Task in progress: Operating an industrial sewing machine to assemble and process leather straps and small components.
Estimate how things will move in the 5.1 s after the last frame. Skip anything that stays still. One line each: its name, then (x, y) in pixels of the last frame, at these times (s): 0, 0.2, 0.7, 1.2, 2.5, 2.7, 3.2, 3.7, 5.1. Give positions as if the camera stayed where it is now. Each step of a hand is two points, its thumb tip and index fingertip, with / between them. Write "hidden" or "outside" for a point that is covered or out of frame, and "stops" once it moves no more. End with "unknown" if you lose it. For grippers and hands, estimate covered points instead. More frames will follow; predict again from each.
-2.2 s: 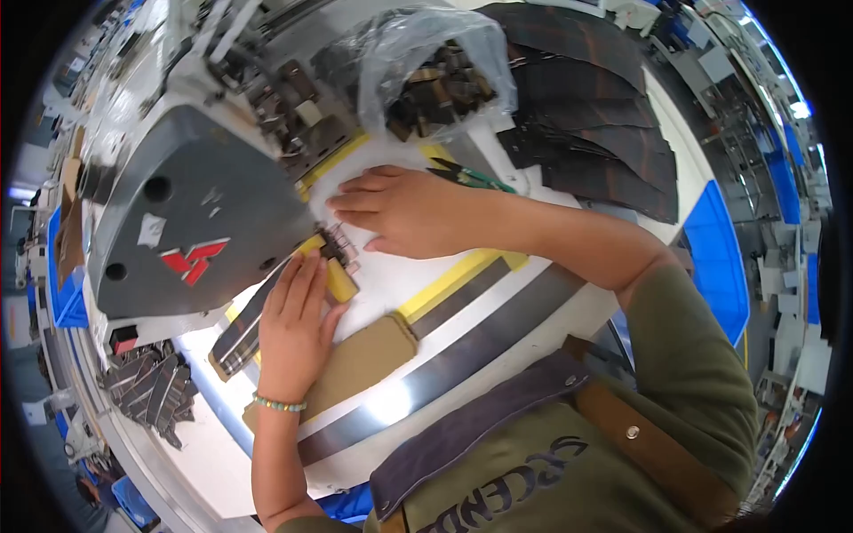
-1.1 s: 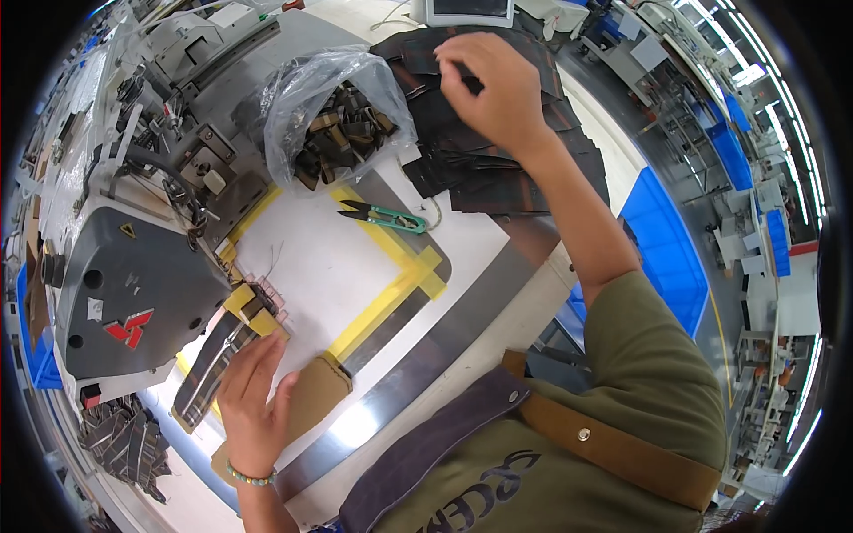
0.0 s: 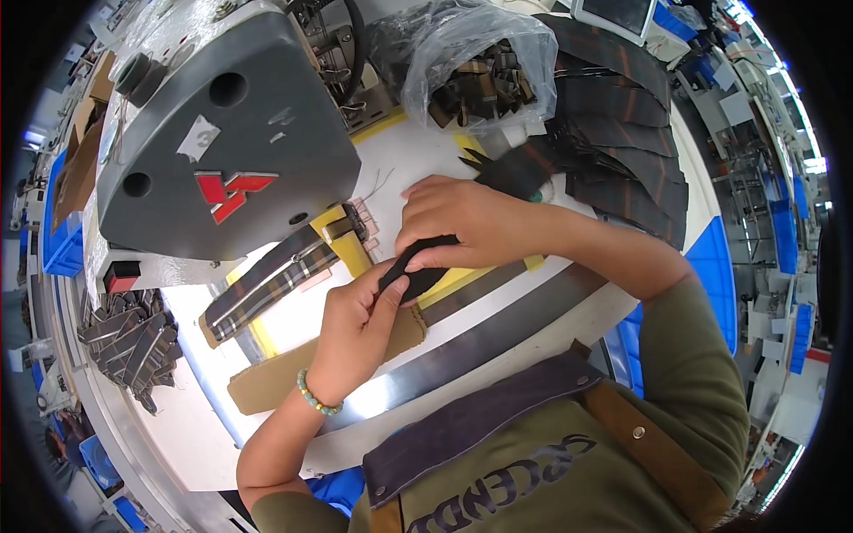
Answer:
plaid zipper panel: (271, 281) (271, 281) (256, 289) (256, 289) (246, 290) (242, 290) (236, 294) (230, 288) (225, 286)
dark plaid fabric strip: (500, 184) (491, 171) (482, 151) (479, 152) (468, 150) (468, 146) (467, 143) (463, 143) (441, 145)
left hand: (398, 281)/(411, 271) (364, 271)/(356, 257) (361, 280)/(355, 226) (368, 279)/(352, 227) (347, 279)/(345, 226) (357, 283)/(347, 228) (339, 270)/(326, 223) (307, 261)/(321, 223) (295, 214)/(286, 209)
right hand: (414, 266)/(398, 243) (390, 226)/(388, 216) (367, 193)/(382, 185) (397, 220)/(369, 219) (386, 229)/(366, 225) (397, 225)/(372, 227) (405, 224)/(371, 230) (401, 222)/(364, 225) (386, 221)/(361, 216)

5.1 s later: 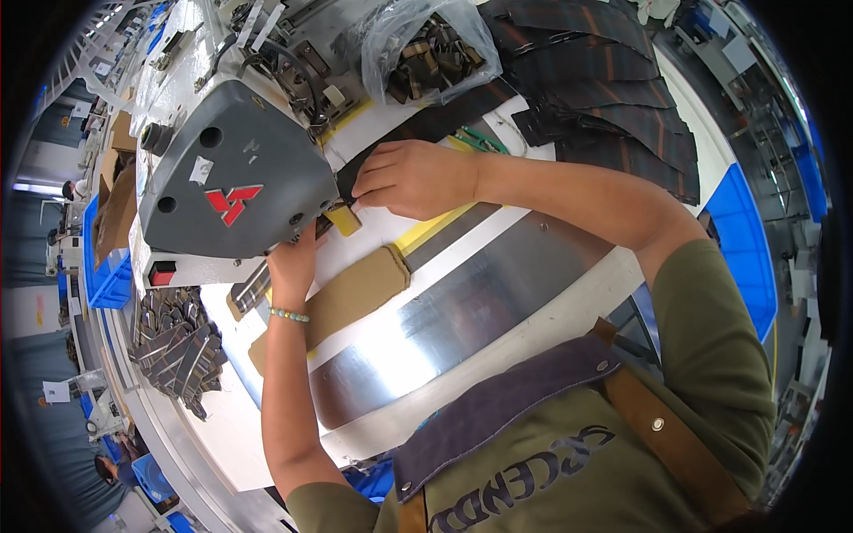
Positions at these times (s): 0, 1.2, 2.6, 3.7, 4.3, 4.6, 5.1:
plaid zipper panel: (257, 285) (276, 289) (280, 282) stops
dark plaid fabric strip: (424, 128) (444, 145) (439, 142) stops
left hand: (310, 212)/(303, 210) (348, 217)/(341, 236) (361, 252)/(356, 225) (372, 259)/(354, 214) (382, 257)/(360, 211) (372, 262)/(346, 219) (365, 264)/(345, 225)
right hand: (387, 204)/(364, 203) (406, 230)/(372, 225) (405, 225)/(363, 215) (406, 222)/(378, 217) (407, 215)/(373, 211) (407, 216)/(369, 210) (404, 217)/(365, 209)

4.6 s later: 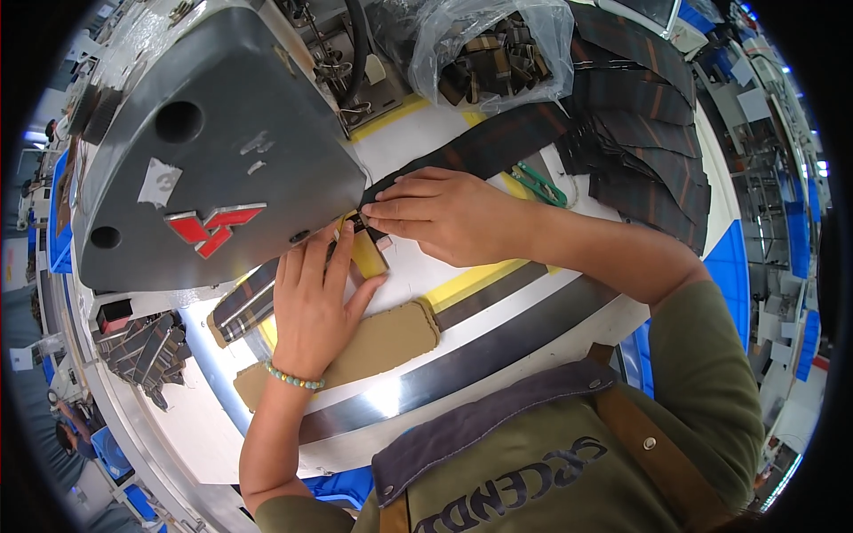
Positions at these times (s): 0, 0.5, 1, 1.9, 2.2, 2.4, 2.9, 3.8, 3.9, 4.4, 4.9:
plaid zipper panel: (257, 296) (257, 293) (257, 290) (238, 285) (238, 280) (245, 288) (248, 288) (249, 284) (249, 285) (248, 293) (251, 294)
dark plaid fabric strip: (475, 151) (475, 151) (471, 140) (464, 122) (456, 127) (462, 141) (474, 134) (476, 129) (476, 129) (481, 133) (481, 135)
left hand: (372, 279)/(349, 228) (364, 280)/(348, 236) (359, 278)/(344, 234) (346, 248)/(326, 214) (346, 244)/(328, 211) (352, 257)/(333, 219) (348, 266)/(334, 226) (349, 264)/(333, 219) (349, 264)/(333, 218) (354, 270)/(339, 224) (357, 273)/(341, 228)

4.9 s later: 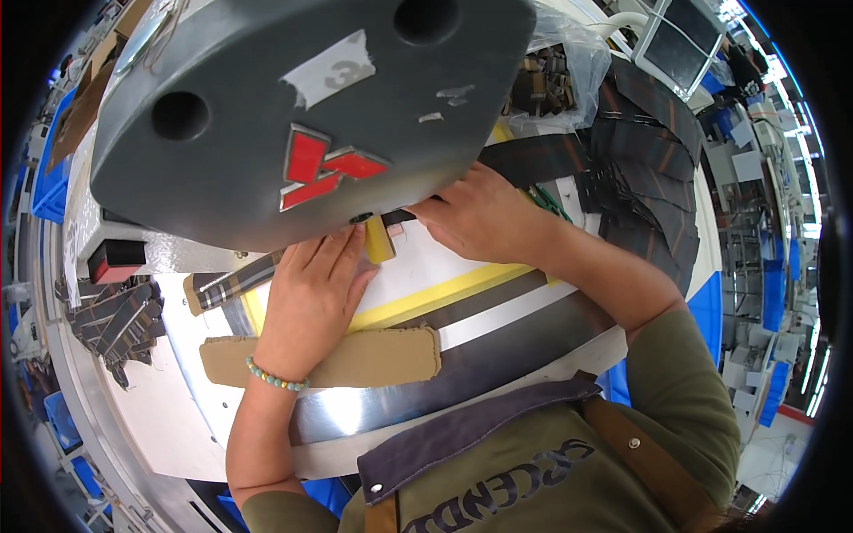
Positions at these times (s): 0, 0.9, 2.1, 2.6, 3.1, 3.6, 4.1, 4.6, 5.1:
plaid zipper panel: (247, 277) (247, 275) (246, 273) (247, 273) (280, 258) (242, 275) (242, 271) (252, 276) (273, 297)
dark plaid fabric strip: (513, 160) (513, 159) (513, 156) (514, 159) (507, 161) (505, 161) (502, 160) (502, 169) (511, 210)
tan oblong pad: (328, 358) (328, 358) (328, 358) (328, 358) (312, 356) (323, 331) stops
left hand: (363, 273)/(358, 224) (365, 273)/(358, 223) (366, 270)/(357, 218) (368, 275)/(359, 222) (412, 377)/(419, 307) (347, 280)/(327, 235) (343, 271)/(320, 229) (314, 281)/(322, 239) (374, 315)/(347, 264)
right hand: (432, 217)/(406, 199) (426, 228)/(405, 198) (424, 228)/(402, 189) (424, 232)/(404, 195) (420, 233)/(399, 196) (420, 234)/(398, 197) (420, 229)/(398, 193) (427, 236)/(396, 211) (434, 265)/(437, 256)

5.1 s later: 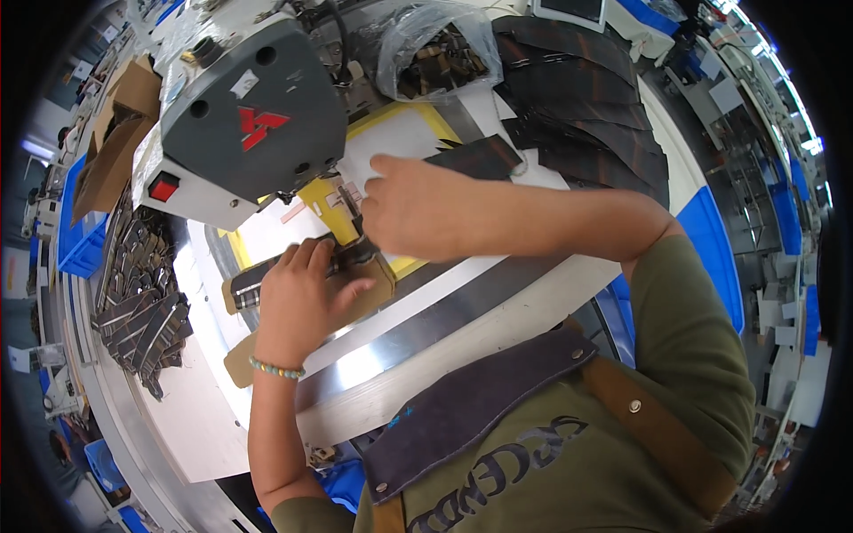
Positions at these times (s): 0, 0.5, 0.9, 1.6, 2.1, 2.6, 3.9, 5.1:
plaid zipper panel: (273, 276) (286, 262) (286, 262) (251, 252) (343, 391) (339, 328) (293, 257) (294, 245)
dark plaid fabric strip: (450, 167) (449, 317) (451, 313) (406, 304) (115, 434) (124, 386) (268, 377) (266, 375)
green thread snips: (450, 144) (463, 154) (392, 181) (407, 190) (464, 155) stops
left hand: (358, 280)/(328, 241) (349, 278)/(357, 242) (354, 280)/(362, 242) (295, 274)/(307, 233) (144, 452)/(144, 438) (89, 368)/(115, 385) (296, 235)/(292, 230) (297, 251)/(276, 225)
right hand: (398, 226)/(400, 220) (457, 164)/(454, 146) (408, 181)/(392, 175) (393, 208)/(395, 195) (275, 307)/(284, 374) (409, 314)/(406, 311) (378, 202)/(359, 160) (386, 241)/(360, 230)

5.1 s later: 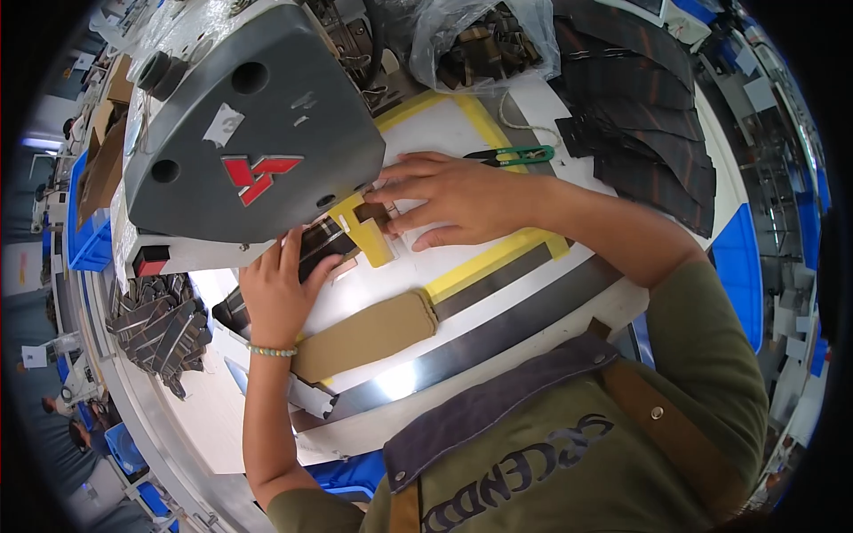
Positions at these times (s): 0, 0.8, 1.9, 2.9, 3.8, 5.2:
plaid zipper panel: (317, 251) (291, 272) (312, 262) (324, 254) (282, 274) (279, 282)
dark plaid fabric strip: (293, 386) (270, 366) (276, 377) (242, 354) (254, 351) (252, 349)
left hand: (321, 253)/(297, 226) (292, 243)/(303, 224) (291, 248)/(292, 242) (315, 232)/(310, 228) (346, 281)/(323, 244) (350, 285)/(328, 241)
right hand: (421, 250)/(392, 236) (441, 233)/(414, 219) (421, 245)/(399, 234) (422, 248)/(388, 224) (423, 247)/(392, 222) (421, 239)/(397, 223)

